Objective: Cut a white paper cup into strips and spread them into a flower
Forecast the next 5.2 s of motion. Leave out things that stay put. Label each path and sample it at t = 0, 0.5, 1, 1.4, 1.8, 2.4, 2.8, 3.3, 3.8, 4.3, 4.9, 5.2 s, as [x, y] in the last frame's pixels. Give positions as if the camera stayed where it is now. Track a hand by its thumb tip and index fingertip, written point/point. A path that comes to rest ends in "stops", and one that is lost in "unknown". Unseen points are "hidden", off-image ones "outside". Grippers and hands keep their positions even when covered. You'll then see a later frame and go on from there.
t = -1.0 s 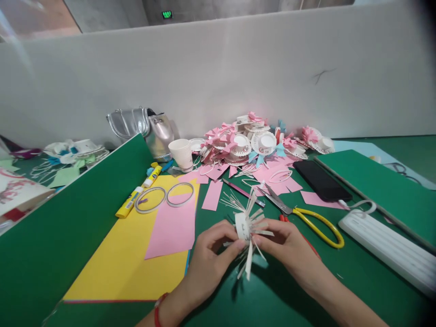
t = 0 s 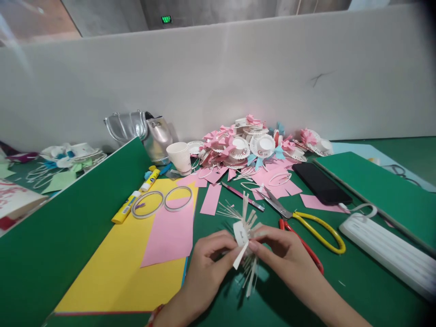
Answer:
white paper cup cut into strips: [243, 235] [244, 236] [240, 238] [243, 237] [244, 240] [245, 245] [245, 241] [246, 240] [247, 240] [245, 235] stops
left hand: [247, 247]/[245, 266] [247, 249]/[247, 266] [240, 244]/[242, 267] [244, 246]/[249, 268] [243, 249]/[251, 274] [248, 255]/[257, 281] [252, 256]/[263, 271] [246, 249]/[252, 253] [246, 247]/[251, 261] [248, 249]/[242, 257] [240, 241]/[238, 247] [243, 246]/[233, 257]
right hand: [245, 242]/[245, 255] [248, 244]/[257, 261] [245, 247]/[245, 256] [247, 245]/[249, 258] [248, 244]/[251, 259] [248, 240]/[252, 254] [250, 240]/[253, 257] [253, 238]/[254, 254] [252, 242]/[252, 256] [252, 246]/[253, 259] [249, 242]/[251, 255] [248, 244]/[249, 255]

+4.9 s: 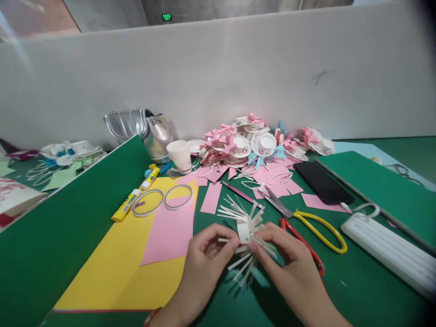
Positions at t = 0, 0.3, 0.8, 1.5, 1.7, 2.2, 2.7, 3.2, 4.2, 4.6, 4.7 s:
left hand: [241, 241]/[239, 247] [244, 246]/[234, 257] [249, 252]/[238, 263] [248, 251]/[243, 250] [247, 250]/[244, 253] [251, 267]/[251, 246] [247, 247]/[247, 249] [243, 251]/[247, 253] [241, 240]/[241, 236] [245, 243]/[245, 236] [246, 245]/[243, 245]

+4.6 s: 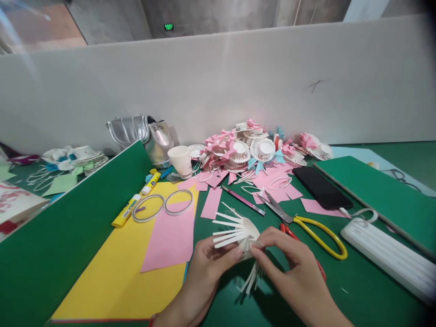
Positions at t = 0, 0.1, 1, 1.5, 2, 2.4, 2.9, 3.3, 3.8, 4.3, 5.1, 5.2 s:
left hand: [245, 249]/[245, 241] [247, 251]/[244, 251] [252, 252]/[247, 256] [252, 254]/[247, 241] [248, 259]/[248, 246] [252, 266]/[250, 251] [247, 256]/[250, 249] [247, 256]/[250, 249] [243, 250]/[241, 243] [246, 255]/[247, 247] [249, 257]/[251, 251] [247, 260]/[243, 246]

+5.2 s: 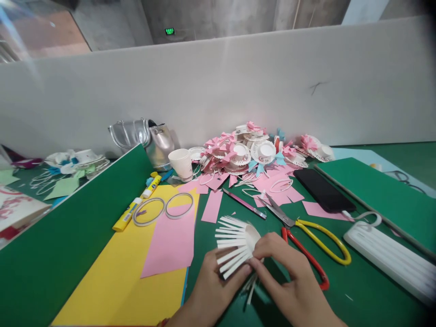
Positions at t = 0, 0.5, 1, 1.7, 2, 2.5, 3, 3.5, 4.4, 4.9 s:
white paper cup cut into strips: [247, 244] [244, 242] [249, 240] [245, 242] [247, 246] [243, 244] [241, 232] [235, 230] [229, 222] [225, 219]
left hand: [248, 266]/[245, 251] [242, 254]/[236, 245] [247, 272]/[241, 246] [249, 256]/[251, 252] [246, 263]/[251, 255] [241, 255]/[246, 245] [212, 227]/[207, 211] [224, 237]/[223, 221] [223, 224]/[218, 217] [219, 221]/[211, 218]
right hand: [255, 256]/[256, 270] [252, 261]/[247, 264] [258, 257]/[255, 267] [256, 258]/[252, 263] [257, 258]/[255, 271] [253, 257]/[249, 268] [259, 238]/[253, 240] [250, 239]/[241, 228] [244, 239]/[242, 233] [297, 240]/[286, 222]

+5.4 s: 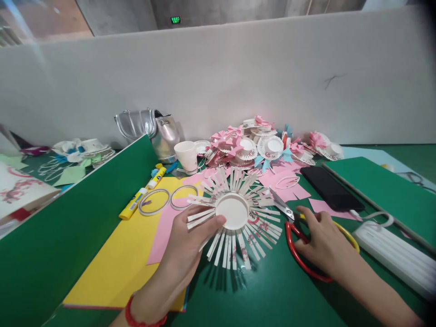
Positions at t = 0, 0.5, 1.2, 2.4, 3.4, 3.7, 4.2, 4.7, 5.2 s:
white paper cup cut into strips: [232, 213] [213, 201] [213, 202] [216, 205] [216, 206] [216, 207] [207, 200] [207, 200] [211, 205]
scissors with red and yellow handles: [295, 217] [311, 244] [299, 246] [289, 244] [287, 247] [289, 246] [290, 247] [295, 246] [292, 251]
left hand: [227, 214]/[217, 207] [208, 202]/[203, 197] [210, 203]/[201, 200] [211, 204]/[209, 201] [214, 207]/[211, 203] [213, 205]/[210, 201] [204, 197]/[200, 188] [204, 199]/[198, 195] [207, 202]/[203, 200]
right hand: [302, 233]/[296, 211] [321, 256]/[301, 239] [310, 255]/[291, 263] [306, 256]/[297, 272] [302, 256]/[302, 281] [303, 257]/[300, 281] [295, 274]/[289, 267] [299, 293]/[286, 251] [290, 286]/[294, 275]

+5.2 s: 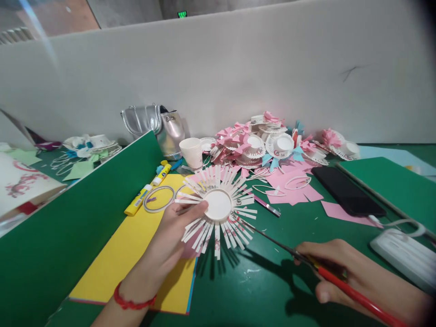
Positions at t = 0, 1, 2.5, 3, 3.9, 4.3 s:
white paper cup cut into strips: [217, 205] [223, 210] [217, 204] [231, 219] [252, 233] [249, 239]
scissors with red and yellow handles: [307, 260] [305, 262] [306, 243] [310, 238] stops
left hand: [213, 202]/[208, 199] [221, 209]/[218, 197] [217, 202]/[211, 193] [226, 216]/[224, 212] [241, 235]/[243, 238] [243, 240]/[242, 244]
right hand: [302, 296]/[306, 284] [305, 293]/[293, 274] [303, 259]/[297, 248] [266, 237]/[261, 241] [258, 245]/[262, 259] [256, 251]/[260, 264]

